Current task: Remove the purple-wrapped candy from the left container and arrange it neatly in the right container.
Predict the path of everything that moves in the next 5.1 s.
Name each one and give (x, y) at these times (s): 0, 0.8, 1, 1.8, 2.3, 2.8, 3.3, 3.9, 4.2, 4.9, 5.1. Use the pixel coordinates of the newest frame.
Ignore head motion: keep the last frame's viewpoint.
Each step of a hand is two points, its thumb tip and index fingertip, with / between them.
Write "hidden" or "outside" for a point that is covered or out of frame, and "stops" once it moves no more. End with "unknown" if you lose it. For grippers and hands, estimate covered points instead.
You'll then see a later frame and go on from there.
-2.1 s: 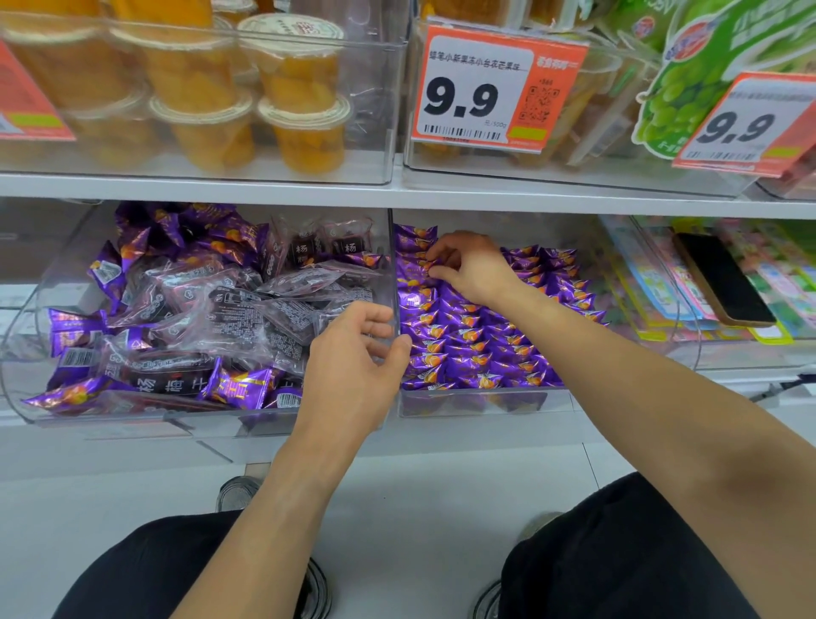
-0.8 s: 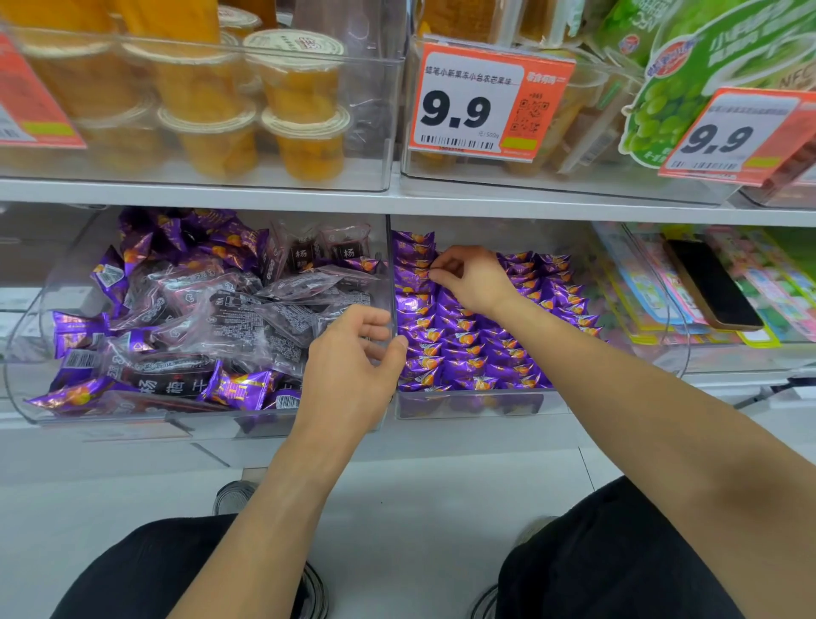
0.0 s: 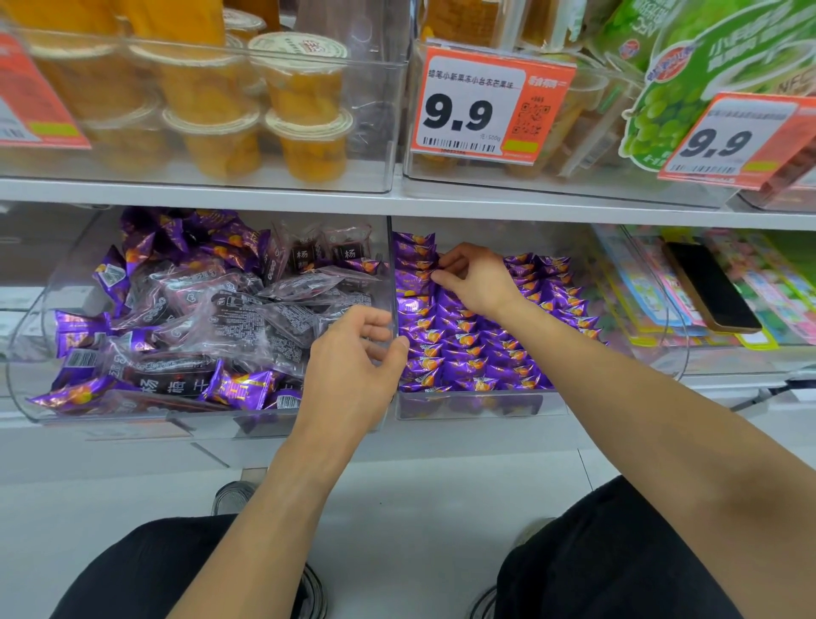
purple-wrapped candy: hidden hidden hidden hidden (322, 276) (432, 316) (461, 317) (482, 334) (465, 317) (478, 327) (483, 329)
purple-wrapped candy: hidden hidden hidden (247, 251) (340, 300) (522, 298) (501, 304) (479, 311) (516, 289) (517, 292) (525, 279)
left hand: (402, 335)/(392, 319) (218, 278)/(168, 224) (212, 272)/(178, 223) (198, 249)/(186, 239) (299, 290)/(298, 274) (425, 310)/(437, 312) (458, 304)/(465, 318) (460, 317)/(469, 302) (443, 300)/(464, 303) (476, 313)/(488, 304) (490, 342)/(475, 282)
right hand: (435, 273)/(445, 266) (248, 268)/(247, 232) (238, 283)/(241, 240) (243, 264)/(262, 230) (320, 306)/(320, 279) (495, 299)/(517, 277) (486, 318)/(471, 285) (502, 321)/(497, 302) (532, 307)/(530, 285) (537, 304)/(542, 283) (554, 296)/(549, 274)

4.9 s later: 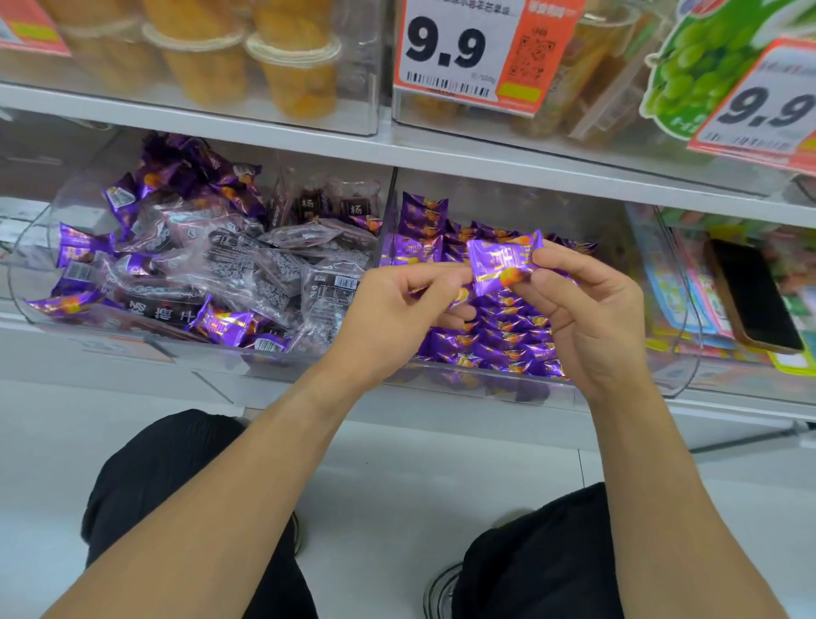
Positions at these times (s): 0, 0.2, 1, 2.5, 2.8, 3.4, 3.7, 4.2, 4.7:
purple-wrapped candy: (456, 297) (463, 301) (446, 275) (418, 259) (414, 263) (406, 265) stops
purple-wrapped candy: (502, 264) (515, 251) (501, 263) (423, 247) (419, 249) (409, 247) (407, 247) (408, 245) (409, 240)
left hand: (456, 282)/(472, 274) (467, 315)/(462, 250) (460, 305)/(454, 268) (392, 292)/(373, 267) stops
right hand: (523, 280)/(532, 258) (540, 273)/(544, 251) (511, 299)/(512, 263) (417, 278)/(423, 232) (412, 278)/(420, 242) (413, 271)/(426, 262) (408, 270)/(424, 261) (413, 263)/(423, 264) (405, 263)/(418, 253)

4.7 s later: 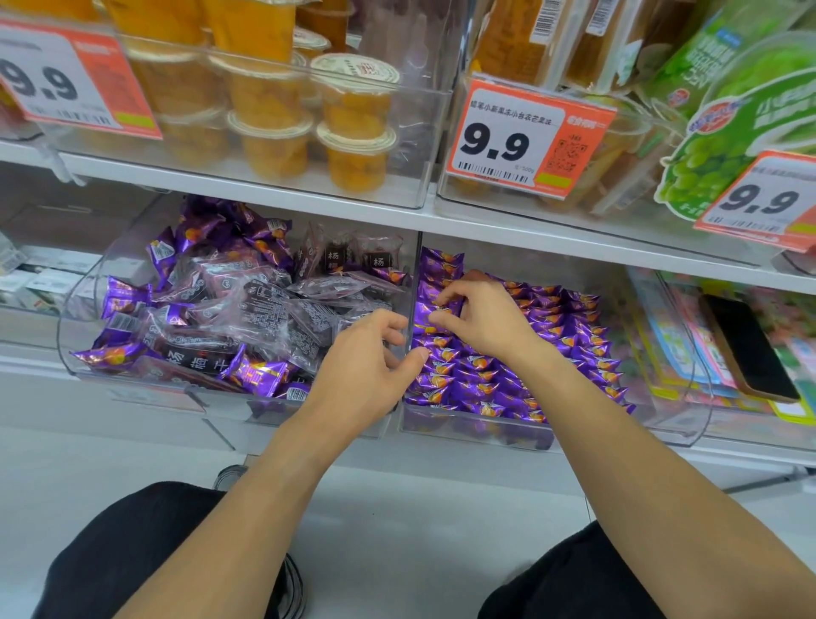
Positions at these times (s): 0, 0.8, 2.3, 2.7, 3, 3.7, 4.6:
purple-wrapped candy: hidden hidden hidden (514, 328) (503, 339) (509, 367) (514, 344)
purple-wrapped candy: hidden hidden (507, 328) (553, 340) (531, 343) (579, 342) (526, 353)
left hand: (426, 344)/(407, 316) (212, 271)/(182, 236) (485, 350)/(483, 347) (518, 355)/(505, 341) (518, 370)/(516, 349) (513, 345)/(513, 323) (508, 329)/(515, 331)
right hand: (428, 314)/(439, 304) (251, 271)/(256, 233) (507, 329)/(497, 334) (561, 335)/(538, 341) (538, 359)/(542, 334) (564, 359)/(587, 335) (529, 375)/(543, 361)

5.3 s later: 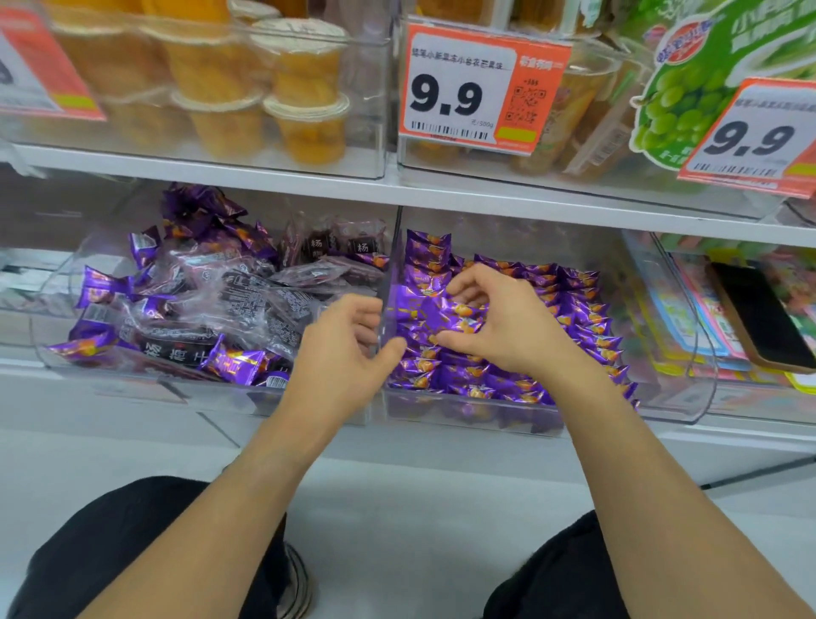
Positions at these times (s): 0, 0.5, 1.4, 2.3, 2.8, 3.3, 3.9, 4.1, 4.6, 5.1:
purple-wrapped candy: (451, 319) (424, 323) (415, 327) hidden hidden hidden hidden hidden hidden hidden
purple-wrapped candy: (459, 308) (426, 307) (417, 310) hidden hidden hidden hidden hidden hidden hidden
purple-wrapped candy: (144, 245) (144, 245) (144, 245) hidden hidden (188, 254) (177, 287) (173, 285) (277, 310) (417, 350)
purple-wrapped candy: hidden hidden hidden hidden hidden hidden (260, 234) (241, 259) (322, 307) (471, 325)
left hand: (401, 338)/(382, 305) (398, 341)/(382, 311) (399, 343)/(384, 307) (194, 285)/(182, 276) (146, 252)/(137, 253) (137, 244)/(154, 224) (113, 269)/(141, 265) (124, 261)/(140, 268) (286, 315)/(283, 304) (431, 385)/(431, 346)
right hand: (436, 338)/(448, 298) (418, 345)/(432, 295) (419, 330)/(423, 307) (251, 309)/(248, 299) (228, 255)/(251, 228) (235, 248)/(233, 201) (253, 250)/(259, 231) (236, 260)/(241, 235) (303, 333)/(332, 304) (444, 365)/(465, 323)

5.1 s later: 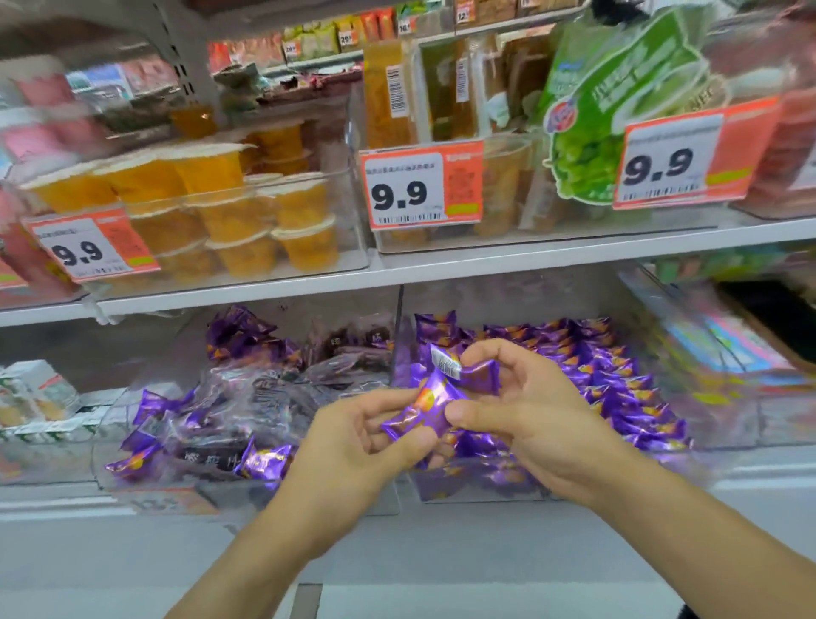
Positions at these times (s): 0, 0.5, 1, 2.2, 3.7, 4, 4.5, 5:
purple-wrapped candy: (423, 408) (414, 394) (368, 373) (434, 343) (426, 427) stops
purple-wrapped candy: (464, 371) (479, 387) (423, 356) (454, 355) (429, 414) stops
left hand: (436, 437)/(434, 401) (442, 415)/(444, 388) (393, 373)/(414, 370) (407, 346)/(426, 332) (406, 420)/(395, 396) stops
right hand: (447, 415)/(458, 370) (474, 374)/(458, 364) (419, 365)/(441, 358) (445, 382)/(452, 342) (438, 437)/(443, 416) (436, 436)/(438, 417) (439, 445)/(440, 409) (435, 438)/(446, 407)

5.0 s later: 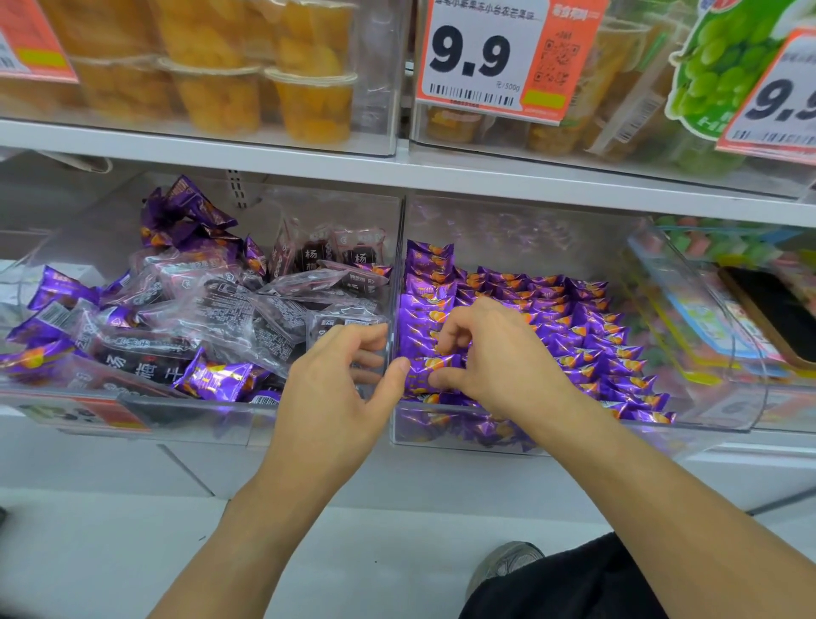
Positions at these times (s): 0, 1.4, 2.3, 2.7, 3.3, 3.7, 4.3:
purple-wrapped candy: (216, 379) (216, 379) (236, 379) (336, 307) (347, 282) (312, 303) (332, 287)
purple-wrapped candy: (263, 398) (263, 398) (263, 398) (276, 398) (258, 334) (232, 314) (279, 326)
left hand: (403, 359)/(392, 330) (150, 375)/(169, 321) (203, 395)/(210, 362) (273, 404)/(287, 386) (258, 314)/(267, 318) (208, 275)/(265, 315) (283, 309)/(304, 324)
right hand: (425, 381)/(442, 349) (226, 398)/(230, 376) (199, 374)/(237, 379) (300, 344)/(316, 298) (300, 310)/(333, 273) (265, 324)/(304, 289) (334, 300)/(334, 276)

